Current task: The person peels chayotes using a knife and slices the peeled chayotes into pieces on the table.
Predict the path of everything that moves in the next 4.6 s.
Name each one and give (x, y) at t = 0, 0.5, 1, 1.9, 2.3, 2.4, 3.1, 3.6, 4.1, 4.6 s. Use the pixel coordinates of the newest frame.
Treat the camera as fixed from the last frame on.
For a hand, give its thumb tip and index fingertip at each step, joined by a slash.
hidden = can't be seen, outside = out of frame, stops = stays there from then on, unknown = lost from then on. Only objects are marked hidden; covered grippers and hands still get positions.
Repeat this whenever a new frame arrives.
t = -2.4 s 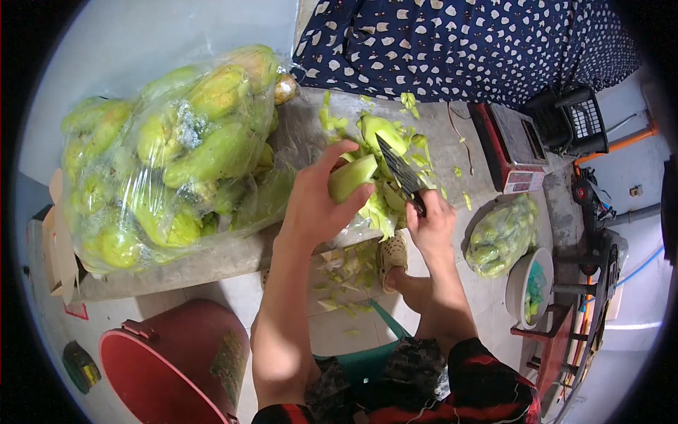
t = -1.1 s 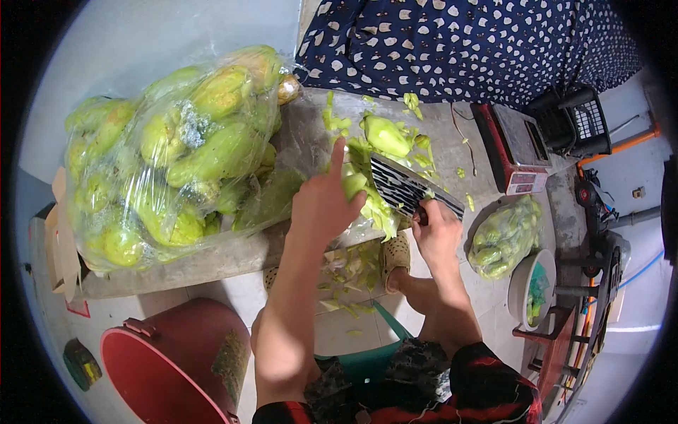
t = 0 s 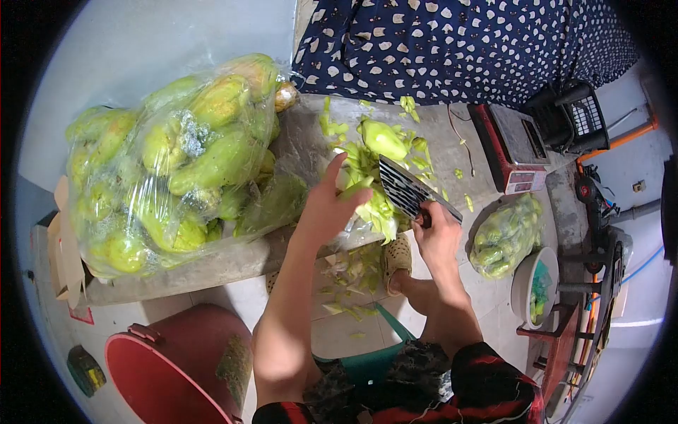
knife with dark striped blade: (413, 194) (414, 189) (423, 187) (431, 185) (424, 189) (418, 193) (410, 197) (423, 190) (410, 196) (409, 197)
peeled chayote half: (353, 197) (345, 196) (347, 208) (346, 218) (357, 229) (369, 237) (374, 239) stops
left hand: (362, 192)/(345, 149) (319, 161)/(372, 160) (307, 175)/(382, 159) (308, 179)/(386, 169) (328, 203)/(385, 170) (358, 227)/(390, 174) (383, 242)/(386, 184) (386, 244)/(393, 182) (388, 240)/(389, 186) (389, 239)/(384, 184)
right hand: (417, 222)/(425, 206) (418, 217)/(425, 202) (428, 211)/(432, 200) (428, 212)/(438, 204) (420, 205)/(431, 202) (419, 207)/(425, 207) (410, 214)/(417, 220) (422, 204)/(426, 221) (410, 213)/(417, 221) (408, 214)/(416, 223)

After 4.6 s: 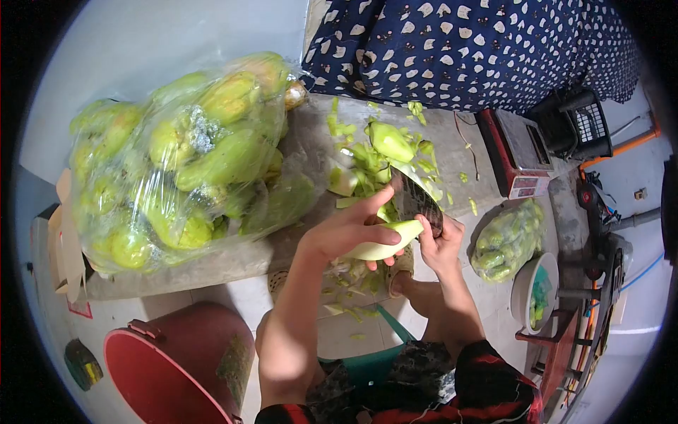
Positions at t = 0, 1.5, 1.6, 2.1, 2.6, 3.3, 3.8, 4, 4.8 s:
knife with dark striped blade: (417, 199) (407, 205) (408, 205) (411, 202) (409, 201) (382, 179) (375, 179) stops
peeled chayote half: (385, 240) (367, 192) (367, 192) (371, 193) (369, 195) (339, 182) (332, 182) (329, 181) (336, 183)
left hand: (399, 240)/(394, 186) (386, 204)/(387, 164) (387, 204)/(386, 164) (389, 207)/(389, 171) (388, 209)/(387, 176) (349, 166)/(343, 151) (344, 175)/(335, 152) (346, 179)/(335, 150) (356, 181)/(342, 144)
right hand: (416, 217)/(423, 225) (416, 215)/(420, 209) (417, 215)/(421, 209) (419, 213)/(423, 205) (419, 211)/(421, 202) (392, 206)/(398, 188) (375, 201)/(381, 181) (372, 204)/(378, 184) (385, 199)/(393, 186)

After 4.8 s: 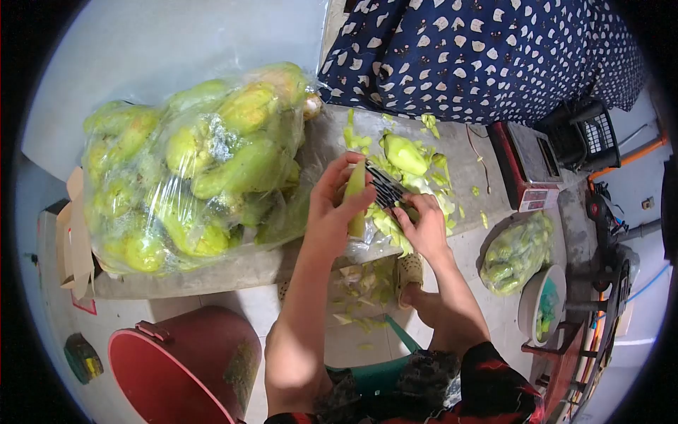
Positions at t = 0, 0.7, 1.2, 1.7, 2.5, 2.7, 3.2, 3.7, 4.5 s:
knife with dark striped blade: (389, 190) (386, 189) (387, 190) (392, 191) (476, 180) (476, 180) (464, 188) (421, 214) (422, 211)
peeled chayote half: (355, 197) (131, 369) hidden hidden hidden hidden hidden hidden hidden
peeled chayote half: (405, 155) (405, 155) (405, 155) (405, 155) (400, 145) (400, 144) (401, 149) (370, 191) (383, 201)
left hand: (374, 196)/(361, 159) (110, 374)/(94, 346) (197, 381)/(199, 369) (163, 360)/(150, 346) (403, 163)/(420, 149) (402, 169)/(419, 153) (396, 132)/(403, 132) (341, 160)/(375, 157) (358, 174)/(380, 169)
right hand: (400, 212)/(407, 199) (410, 217)/(416, 205) (399, 228)/(405, 210) (404, 224)/(403, 206) (473, 208)/(477, 204) (474, 208)/(478, 205) (476, 212)/(467, 211) (442, 232)/(433, 235) (441, 232)/(431, 237)

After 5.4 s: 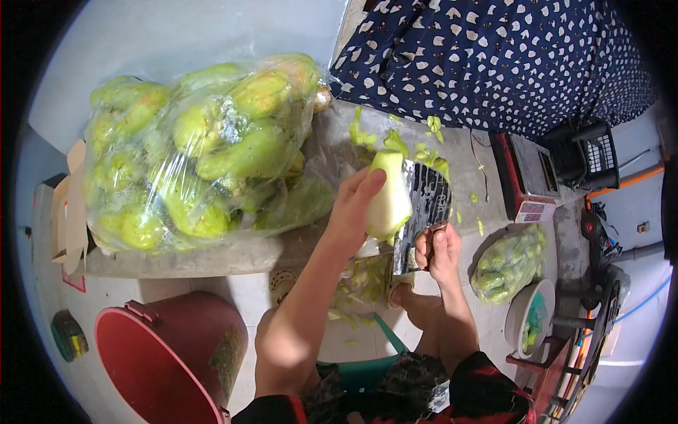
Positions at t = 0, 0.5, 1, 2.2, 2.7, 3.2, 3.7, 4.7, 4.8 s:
knife with dark striped blade: (423, 209) (419, 210) (416, 212) (428, 206) (366, 236) (369, 233) (368, 233) (368, 215) (368, 213)
peeled chayote half: (388, 196) (386, 196) (386, 197) (350, 169) (342, 176) (347, 178) (340, 175) (363, 188) (366, 186)
left hand: (378, 169)/(395, 175) (382, 171)/(393, 177) (378, 167)/(393, 174) (314, 152)/(351, 141) (310, 171)/(335, 164) (313, 173)/(340, 166) (307, 172)/(334, 165) (338, 180)/(358, 168) (338, 178)/(359, 166)

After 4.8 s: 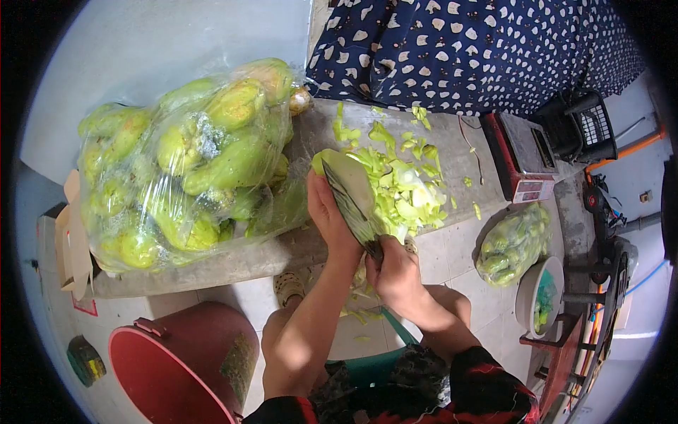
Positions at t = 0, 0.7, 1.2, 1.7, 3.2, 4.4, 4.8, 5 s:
knife with dark striped blade: (353, 210) (353, 202) (357, 195) (356, 194) (413, 180) (346, 234) stops
peeled chayote half: (345, 183) (349, 185) (352, 182) (349, 180) (355, 178) (307, 171) stops
left hand: (314, 179)/(336, 165) (325, 178)/(337, 165) (336, 175)/(342, 150) (343, 175)/(334, 153) (349, 196)/(362, 148) (271, 175)/(290, 141) (275, 175)/(297, 143) (272, 175)/(299, 143)
right hand: (370, 257)/(377, 244) (369, 251)/(379, 239) (373, 246)/(380, 234) (372, 242)/(379, 234) (416, 209)/(418, 211) (375, 266)/(376, 251) (371, 266)/(375, 249) (369, 267)/(376, 249)

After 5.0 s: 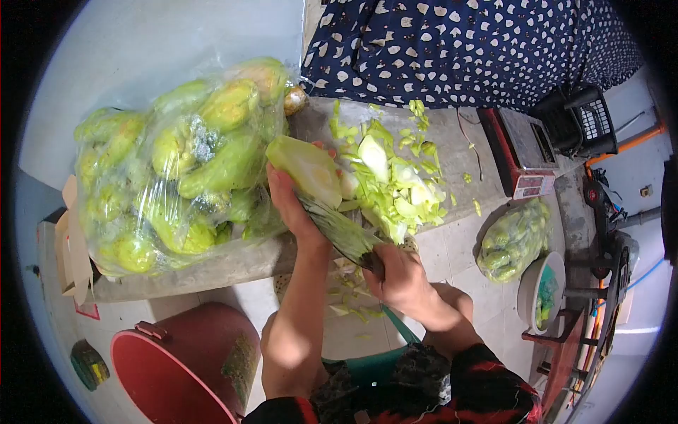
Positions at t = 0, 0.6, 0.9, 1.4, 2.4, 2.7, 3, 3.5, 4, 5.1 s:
knife with dark striped blade: (342, 234) (345, 224) (344, 235) (343, 240) (342, 240) (342, 240) (342, 239) (344, 225) (344, 220) (345, 211)
peeled chayote half: (305, 171) (320, 172) (303, 172) (299, 172) (300, 174) (300, 174) (300, 174) (318, 173) (321, 176) (332, 179)
left hand: (266, 176)/(293, 143) (285, 175)/(307, 151) (263, 181)/(290, 144) (259, 182)/(280, 145) (262, 180)/(281, 148) unknown
right hand: (367, 267)/(373, 249) (371, 263)/(377, 246) (372, 271)/(375, 254) (367, 278)/(372, 258) (371, 276)/(377, 262) (373, 277)/(377, 262) (371, 276)/(376, 258) (368, 268)/(377, 250) stops

